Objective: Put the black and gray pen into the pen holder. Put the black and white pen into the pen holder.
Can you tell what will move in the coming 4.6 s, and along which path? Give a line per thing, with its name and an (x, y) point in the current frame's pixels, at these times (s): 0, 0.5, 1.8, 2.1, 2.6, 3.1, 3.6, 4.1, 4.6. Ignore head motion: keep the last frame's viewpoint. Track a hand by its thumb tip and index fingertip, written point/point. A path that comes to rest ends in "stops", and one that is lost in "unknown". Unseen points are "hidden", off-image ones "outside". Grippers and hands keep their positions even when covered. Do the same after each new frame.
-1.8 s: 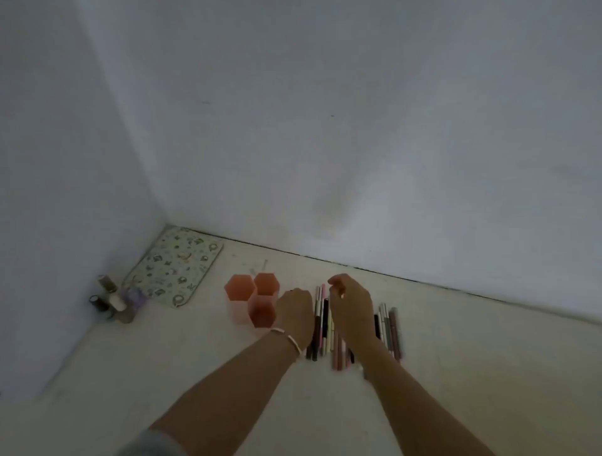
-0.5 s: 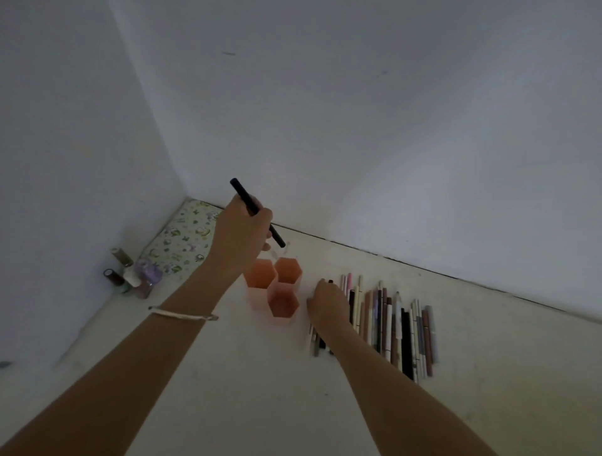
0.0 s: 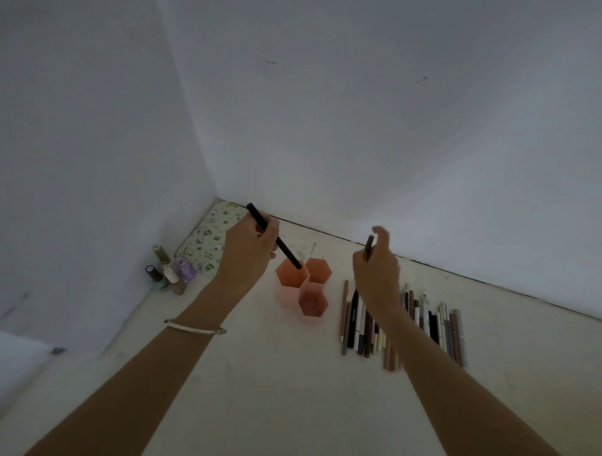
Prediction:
thick black pen: (275, 236) (290, 269) stops
white pen with dark gray cap: (368, 252) (329, 247) (289, 269) (289, 269) (289, 269) hidden hidden hidden hidden
rose-brown pen: (344, 310) (344, 310) hidden (364, 235) (291, 218) hidden hidden hidden hidden
slim gray pen: (346, 329) (346, 329) (346, 329) (346, 329) (344, 327) (340, 241) (310, 261) hidden hidden
black pen: (353, 320) (353, 320) (353, 320) (353, 320) (353, 320) (353, 320) (353, 320) (363, 289) (371, 264)
left hand: (272, 218)/(273, 228) (294, 255)/(277, 240) (351, 301)/(342, 292) (360, 225)/(352, 217) (290, 209)/(259, 161) (288, 262)/(283, 236) (253, 244)/(251, 220) (370, 328)/(369, 318) (375, 260)/(362, 247)
right hand: (364, 253)/(372, 230) (335, 238)/(348, 220) (424, 279)/(419, 258) (391, 273)/(384, 262) (346, 295)/(350, 276) (351, 229)/(364, 208) (311, 258)/(316, 241) (428, 251)/(428, 229) (419, 273)/(415, 260)

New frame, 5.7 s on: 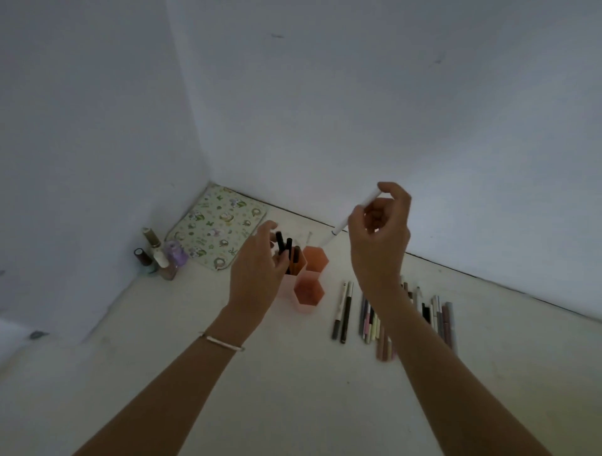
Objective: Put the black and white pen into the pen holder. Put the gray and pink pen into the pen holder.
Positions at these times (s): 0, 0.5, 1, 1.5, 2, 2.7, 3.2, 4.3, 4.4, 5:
black pen: (281, 244) (292, 258) (292, 258) hidden hidden hidden hidden hidden hidden hidden
white pen: (351, 217) (321, 242) (299, 260) (299, 260) hidden hidden hidden hidden hidden hidden
white and gray pen: (340, 311) (340, 311) (330, 284) (317, 244) (298, 184) hidden hidden hidden hidden hidden
dark brown pen with silver cap: (347, 313) (347, 313) (347, 313) (347, 313) (353, 282) (308, 250) hidden hidden hidden hidden
gray and pink pen: (362, 316) (362, 316) (362, 316) (362, 316) (362, 316) (362, 316) hidden (330, 225) (327, 227) (271, 227)
slim silver-gray pen: hidden (371, 300) (371, 300) (371, 300) (371, 300) (371, 300) hidden hidden hidden (368, 242)
left hand: (287, 251)/(275, 224) (252, 226)/(257, 208) (356, 288)/(355, 285) (365, 233)/(370, 196) (298, 180)/(284, 130) (257, 247)/(266, 232) (370, 287)/(367, 287) (325, 219)/(329, 217) (318, 212)/(325, 219) (267, 209)/(250, 177)
right hand: (361, 207)/(375, 187) (306, 253)/(310, 236) (444, 260)/(443, 241) (403, 274)/(400, 259) (352, 270)/(359, 246) (309, 249)/(319, 230) (458, 252)/(457, 229) (370, 284)/(376, 262) (370, 284)/(374, 266) (368, 233)/(387, 198)

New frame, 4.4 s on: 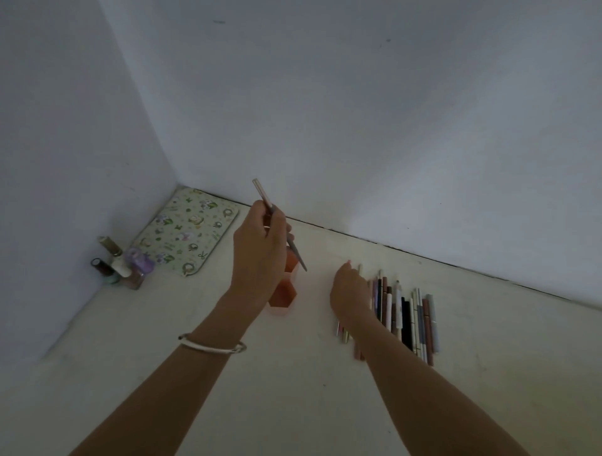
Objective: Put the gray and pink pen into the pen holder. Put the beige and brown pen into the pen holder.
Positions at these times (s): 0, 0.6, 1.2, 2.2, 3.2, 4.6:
gray and pink pen: (280, 225) (227, 228) hidden hidden hidden hidden
slim silver-gray pen: hidden (331, 238) (266, 244) hidden hidden hidden
pink and silver pen: (346, 291) (346, 291) (346, 291) (353, 249) (233, 222) (241, 256)
black and beige pen: (350, 304) (350, 304) (350, 304) (350, 304) (321, 211) hidden
cream pen: (352, 308) (352, 308) (352, 308) (352, 308) (352, 308) (359, 244)
left hand: (276, 210)/(283, 217) (221, 209)/(200, 176) (211, 224)/(215, 203) (352, 267)/(346, 261) (245, 236)/(241, 230) (363, 261)/(360, 258)
right hand: (348, 280)/(352, 261) (336, 228)/(353, 191) (270, 250)/(275, 225) (395, 277)/(389, 264) (336, 200)/(353, 177) (396, 268)/(395, 254)

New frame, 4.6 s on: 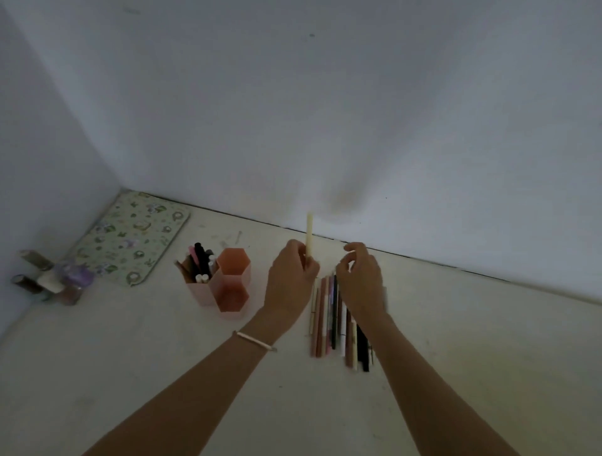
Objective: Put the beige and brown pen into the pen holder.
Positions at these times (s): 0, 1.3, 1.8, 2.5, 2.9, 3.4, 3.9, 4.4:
slim beige pen: (312, 310) (198, 241) hidden hidden hidden hidden hidden hidden
dusty pink pen: (316, 322) (316, 322) (316, 322) (316, 322) (280, 259) (249, 268) (154, 257) hidden
brown pencil: (322, 318) (322, 318) (322, 318) (322, 318) (322, 318) (322, 318) (306, 280) (189, 215)
left hand: (313, 260)/(309, 256) (129, 239)/(120, 210) (264, 244)/(271, 233) (315, 307)/(313, 308) (289, 252)/(281, 242) (263, 261)/(256, 244) (172, 254)/(136, 205) (148, 254)/(140, 226)
right hand: (347, 264)/(346, 250) (220, 229)/(220, 207) (318, 239)/(321, 215) (382, 289)/(378, 273) (318, 299)/(322, 282) (320, 304)/(332, 279) (316, 258)/(330, 217) (231, 211)/(260, 168)

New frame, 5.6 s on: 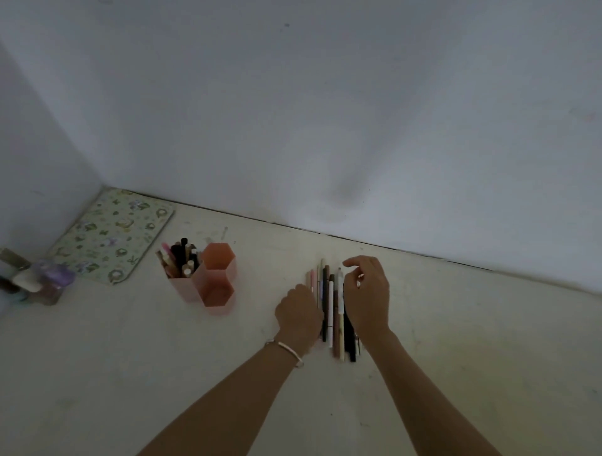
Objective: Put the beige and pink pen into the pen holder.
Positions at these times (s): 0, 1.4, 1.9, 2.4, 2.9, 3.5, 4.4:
pink and silver pen: (313, 289) (286, 220) (281, 228) (231, 217) (217, 225) stops
thin lavender pen: (320, 291) (320, 291) (320, 291) (320, 291) (245, 289) hidden hidden
thin black pencil: (325, 304) (325, 304) (325, 304) (325, 304) (325, 304) (325, 304) (254, 220)
left hand: (315, 306)/(303, 297) (203, 209)/(194, 185) (206, 217)/(206, 199) (140, 181)/(146, 155) (263, 270)/(262, 260) (254, 174)/(236, 122) (193, 221)/(195, 206)
right hand: (356, 276)/(345, 266) (296, 213)/(314, 181) (290, 222)/(304, 191) (228, 229)/(228, 197) (327, 220)/(330, 188) (278, 272)/(282, 258) (247, 219)/(267, 184)

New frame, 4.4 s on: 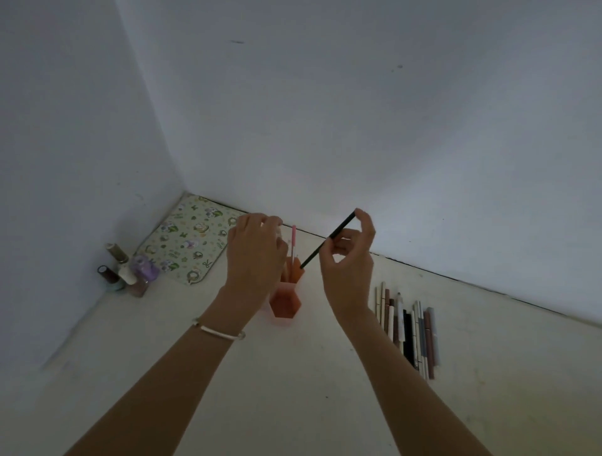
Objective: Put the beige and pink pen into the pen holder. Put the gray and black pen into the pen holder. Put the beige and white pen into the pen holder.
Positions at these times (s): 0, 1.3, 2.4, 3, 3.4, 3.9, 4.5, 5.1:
thin black pencil: (328, 240) (300, 265) stops
slim gold-beige pen: (376, 303) hidden (358, 239) (293, 230) hidden hidden hidden hidden
slim beige pen: (382, 305) (382, 305) (374, 283) (370, 238) (360, 246) (313, 262) stops
reddish-brown pen: (387, 311) (387, 311) (387, 311) (387, 311) (387, 311) (387, 311) (387, 311) (390, 266)
left hand: (277, 236)/(278, 222) (371, 317)/(370, 315) (358, 240)/(362, 239) (292, 217)/(281, 171) (292, 229)/(287, 227) (307, 210)/(314, 196) (384, 311)/(374, 314) (393, 282)/(390, 282)
right hand: (329, 240)/(355, 209) (452, 314)/(453, 291) (365, 300)/(366, 295) (370, 237)/(402, 198) (361, 246)/(396, 217) (340, 258)/(344, 233) (489, 308)/(488, 284) (399, 322)/(403, 323)

